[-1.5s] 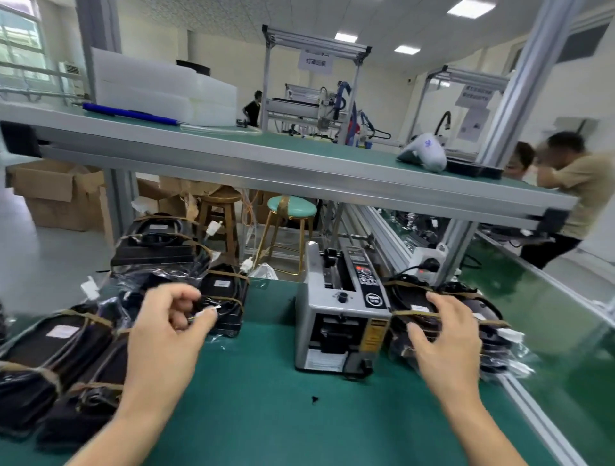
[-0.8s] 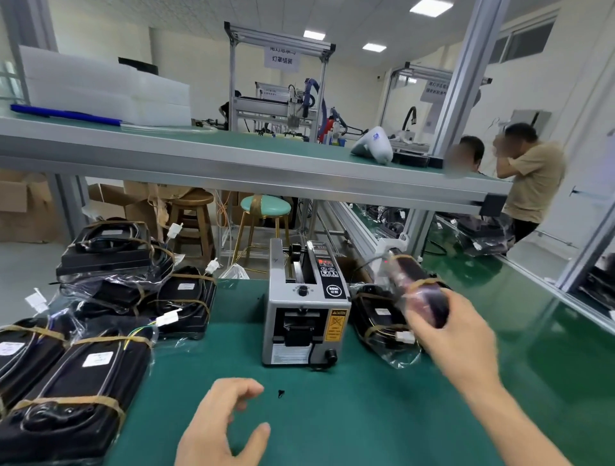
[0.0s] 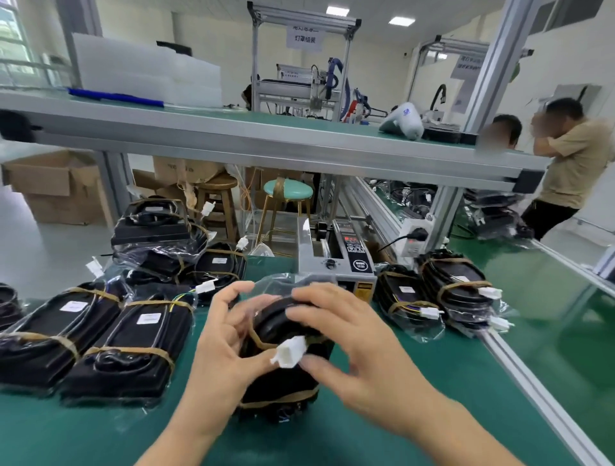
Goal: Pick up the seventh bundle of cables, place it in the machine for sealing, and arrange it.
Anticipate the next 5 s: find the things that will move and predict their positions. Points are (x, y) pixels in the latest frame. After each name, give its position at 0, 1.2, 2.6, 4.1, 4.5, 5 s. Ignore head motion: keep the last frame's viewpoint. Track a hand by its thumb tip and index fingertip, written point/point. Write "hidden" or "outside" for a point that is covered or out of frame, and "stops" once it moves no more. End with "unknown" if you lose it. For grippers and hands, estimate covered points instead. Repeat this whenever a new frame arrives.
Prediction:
black lamp unit with banded cable: (282, 357) (272, 342) (273, 357) (264, 349) (247, 360) (250, 362)
left hand: (297, 361)/(260, 286) (265, 371)/(277, 315) (270, 373)/(286, 310) (239, 396)/(234, 314) (253, 395)/(255, 331) (239, 405)/(238, 348)
right hand: (300, 357)/(284, 311) (333, 293)/(331, 301) (293, 337)/(292, 350) (285, 386)/(289, 320) (271, 374)/(261, 325) (342, 308)/(336, 309)

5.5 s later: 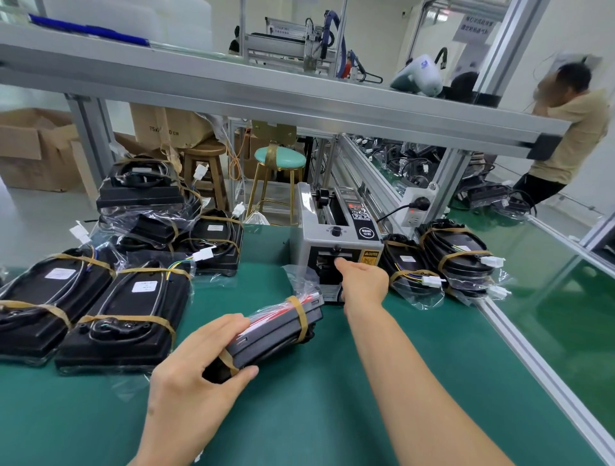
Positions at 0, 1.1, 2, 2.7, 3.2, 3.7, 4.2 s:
left hand: (254, 376)/(250, 319) (266, 368)/(254, 323) (263, 367)/(255, 325) (262, 367)/(250, 321) (262, 365)/(250, 321) (261, 366)/(250, 322) (249, 380)/(244, 327)
right hand: (335, 259)/(337, 263) (246, 348)/(250, 361) (249, 345)/(252, 365) (250, 343)/(253, 363) (249, 339)/(255, 360) (260, 335)/(262, 317) (271, 310)/(278, 288)

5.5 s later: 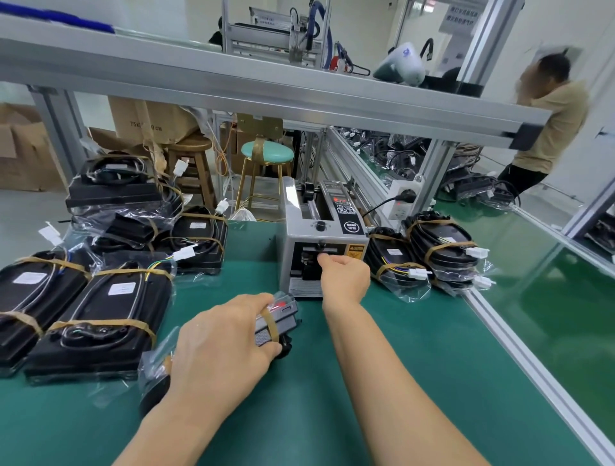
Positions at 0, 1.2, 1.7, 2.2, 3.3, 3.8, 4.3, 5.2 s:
black lamp unit with banded cable: (256, 331) (262, 334) (265, 333) (235, 331) (250, 325) (240, 297) stops
left hand: (282, 334)/(271, 284) (280, 340)/(273, 295) (281, 346)/(277, 300) (241, 340)/(232, 275) (267, 363)/(250, 317) (255, 330)/(238, 278) stops
right hand: (323, 253)/(323, 258) (286, 307)/(284, 320) (291, 297)/(300, 287) (276, 323)/(287, 261) (328, 258)/(319, 269) (301, 256)/(298, 260) (254, 293)/(249, 300) (251, 291)/(271, 266)

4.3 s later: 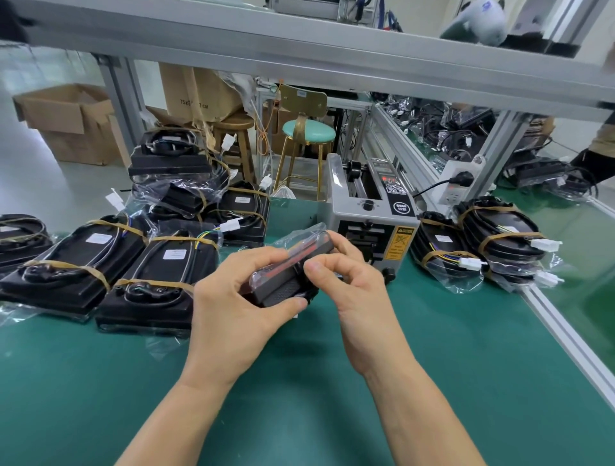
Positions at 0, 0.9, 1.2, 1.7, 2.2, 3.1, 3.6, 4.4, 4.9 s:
black lamp unit with banded cable: (286, 272) (286, 272) (280, 270) (269, 287) (268, 289) (263, 296) stops
left hand: (306, 304)/(288, 251) (302, 303)/(285, 253) (303, 302)/(280, 251) (246, 310)/(244, 256) (265, 334)/(258, 249) (258, 343)/(247, 285) (272, 328)/(254, 279) (273, 329)/(253, 278) (274, 327)/(261, 280)
right hand: (301, 267)/(296, 273) (297, 265)/(319, 242) (281, 269)/(310, 236) (294, 334)/(294, 246) (299, 297)/(282, 262) (365, 235)/(367, 239) (247, 307)/(250, 319) (264, 299)/(261, 311) (257, 302)/(258, 320)

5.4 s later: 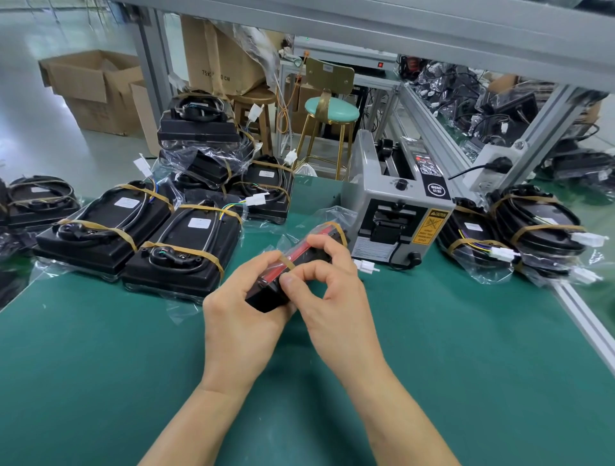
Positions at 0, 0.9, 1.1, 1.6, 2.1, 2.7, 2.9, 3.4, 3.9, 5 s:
black lamp unit with banded cable: (291, 269) (290, 266) (291, 266) (291, 265) (293, 268) (289, 277) (297, 272) (320, 270) (320, 272) (321, 276)
left hand: (293, 300)/(284, 255) (293, 300)/(283, 254) (293, 298)/(283, 253) (294, 297)/(287, 255) (295, 302)/(289, 252) (261, 328)/(261, 254) (295, 298)/(304, 222) (319, 275)/(323, 236) (323, 281)/(326, 245) (324, 234)/(316, 242)
right hand: (281, 278)/(280, 295) (284, 273)/(286, 286) (282, 273)/(285, 290) (283, 274)/(283, 290) (282, 274)/(303, 240) (328, 284)/(320, 229) (326, 287)/(323, 230) (411, 230)/(403, 228) (399, 216)/(404, 221) (362, 242)/(357, 246)

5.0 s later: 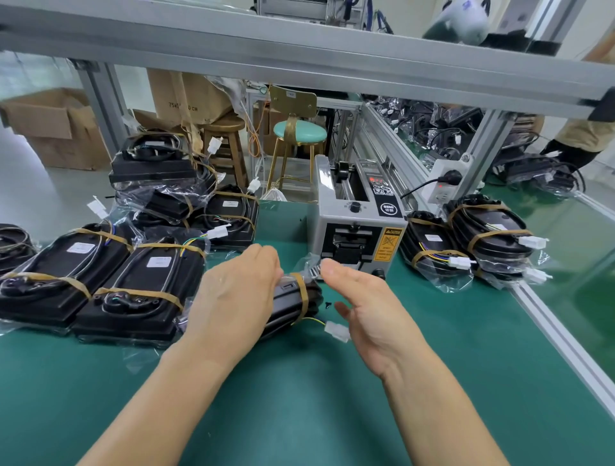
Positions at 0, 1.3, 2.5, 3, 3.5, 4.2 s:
black lamp unit with banded cable: (279, 307) (277, 317) (275, 315) (257, 315) (246, 232) (237, 191)
left hand: (279, 265)/(272, 273) (287, 279)/(275, 286) (289, 298)/(278, 286) (259, 327)/(245, 279) (220, 218)/(219, 229) (232, 222)/(236, 178)
right hand: (315, 270)/(308, 275) (290, 285)/(289, 299) (283, 277)/(304, 249) (285, 274)/(288, 266) (243, 263)/(266, 233) (246, 188)/(250, 205)

